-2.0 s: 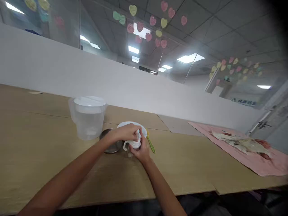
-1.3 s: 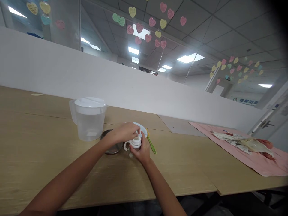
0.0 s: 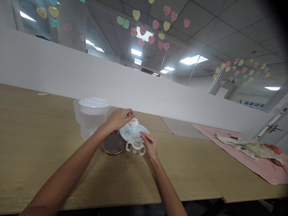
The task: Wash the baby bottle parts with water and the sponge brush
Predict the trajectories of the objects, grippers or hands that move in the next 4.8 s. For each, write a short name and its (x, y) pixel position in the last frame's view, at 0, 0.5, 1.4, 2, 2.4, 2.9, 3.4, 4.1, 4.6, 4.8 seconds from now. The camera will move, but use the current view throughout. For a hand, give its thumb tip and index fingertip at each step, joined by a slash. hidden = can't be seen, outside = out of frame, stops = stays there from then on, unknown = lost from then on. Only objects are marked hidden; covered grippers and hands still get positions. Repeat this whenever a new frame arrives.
white bottle collar ring: (133, 122) (134, 123) (135, 124) (145, 130) (149, 130) (144, 129) (139, 131) (139, 132) (136, 130) (136, 131)
clear bottle nipple with weighted straw: (133, 119) (134, 119) (135, 121) (143, 127) (148, 127) (143, 127) (139, 130) stops
left hand: (134, 115)/(133, 118) (134, 116)/(133, 118) (133, 119)/(135, 121) (142, 125)/(144, 126) (150, 134)/(151, 126) (141, 126)/(143, 126) (137, 129)/(139, 130) (135, 128)/(139, 128) (133, 129)/(136, 125) (139, 134)/(138, 125)
right hand: (143, 136)/(141, 133) (159, 132)/(158, 130) (151, 134)/(152, 132) (151, 134)/(149, 130) (149, 134)/(153, 131) (144, 128)/(146, 127) (140, 132)/(141, 128) (141, 130)/(141, 129) (140, 132)/(140, 130) (141, 133)/(141, 129)

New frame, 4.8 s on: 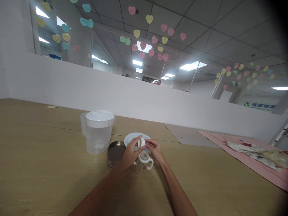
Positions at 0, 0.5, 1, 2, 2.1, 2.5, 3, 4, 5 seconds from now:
clear plastic pitcher with white lid: (99, 131) (99, 131) (99, 131) (99, 131) (99, 131) (99, 131) (99, 131) (100, 130) (117, 132)
white bottle collar ring: (141, 142) (143, 145) (143, 145) (144, 141) (144, 141) (141, 140) (136, 147) (134, 144) (134, 144)
clear bottle nipple with weighted straw: (144, 142) (147, 145) (147, 145) (147, 141) (147, 141) (152, 142) (148, 148) (146, 147) hidden
left hand: (144, 146)/(143, 136) (146, 150)/(146, 140) (147, 150)/(147, 141) (145, 146)/(144, 136) (145, 146)/(143, 135) (142, 140)/(143, 136) (138, 148)/(139, 143) (112, 135)/(88, 129) (121, 141)/(117, 128)
right hand: (146, 144)/(146, 140) (146, 146)/(148, 144) (146, 146)/(148, 144) (147, 143)/(148, 138) (146, 143)/(147, 139) (152, 140)/(152, 141) (149, 149)/(147, 147) (154, 142)/(151, 146) (159, 143)/(156, 145)

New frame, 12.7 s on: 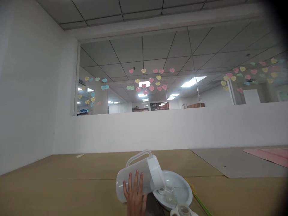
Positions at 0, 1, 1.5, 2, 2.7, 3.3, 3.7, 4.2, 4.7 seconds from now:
clear plastic pitcher with white lid: (140, 178) (157, 179) (156, 178) (156, 179) (155, 179) (154, 180) (153, 179) (122, 177) (121, 176)
left hand: (144, 188)/(142, 173) (157, 198)/(147, 180) (157, 198)/(147, 180) (156, 198)/(147, 180) (155, 197)/(147, 180) (155, 197)/(148, 181) (154, 196)/(146, 180) (133, 181)/(109, 182) (132, 180)/(108, 182)

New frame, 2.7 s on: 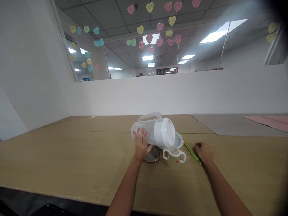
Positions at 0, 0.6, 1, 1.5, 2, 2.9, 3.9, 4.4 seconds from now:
clear plastic pitcher with white lid: (153, 132) (153, 133) (152, 132) (126, 130) stops
yellow sponge brush with green handle: (191, 151) (191, 151) (191, 151) (191, 151) (191, 151) (192, 142) (191, 133) (191, 137)
clear bottle nipple with weighted straw: hidden hidden hidden hidden hidden (165, 142) (164, 128) (163, 121)
left hand: (153, 143)/(147, 132) (153, 143)/(147, 133) (152, 142)/(146, 133) (136, 133)/(116, 133) (135, 132)/(115, 133) (164, 144)/(164, 145) (164, 132)/(167, 127) (167, 123)/(155, 113)
right hand: (198, 147)/(196, 145) (198, 147)/(196, 145) (198, 147)/(196, 146) (196, 145)/(195, 146) (184, 145)/(185, 149) (189, 148)/(187, 146) (185, 137)/(184, 135) (181, 140)/(180, 138)

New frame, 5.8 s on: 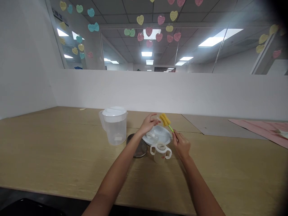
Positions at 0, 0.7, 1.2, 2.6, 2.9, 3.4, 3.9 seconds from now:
clear bottle nipple with weighted straw: (156, 119) (155, 113) (154, 114) (134, 143) (133, 139) stops
clear bottle cap: (154, 138) (154, 138) (154, 138) (154, 138) (154, 138) (154, 136) (151, 118)
left hand: (158, 121)/(157, 114) (156, 115)/(152, 110) (154, 114)/(151, 108) (138, 135)/(139, 136) (155, 132)/(155, 129) (156, 134)/(155, 130) (149, 114)/(150, 113)
right hand: (173, 134)/(173, 130) (171, 136)/(170, 134) (172, 137)/(171, 135) (173, 135)/(172, 134) (173, 136)/(172, 134) (172, 136)/(171, 135) (171, 137)/(170, 136)

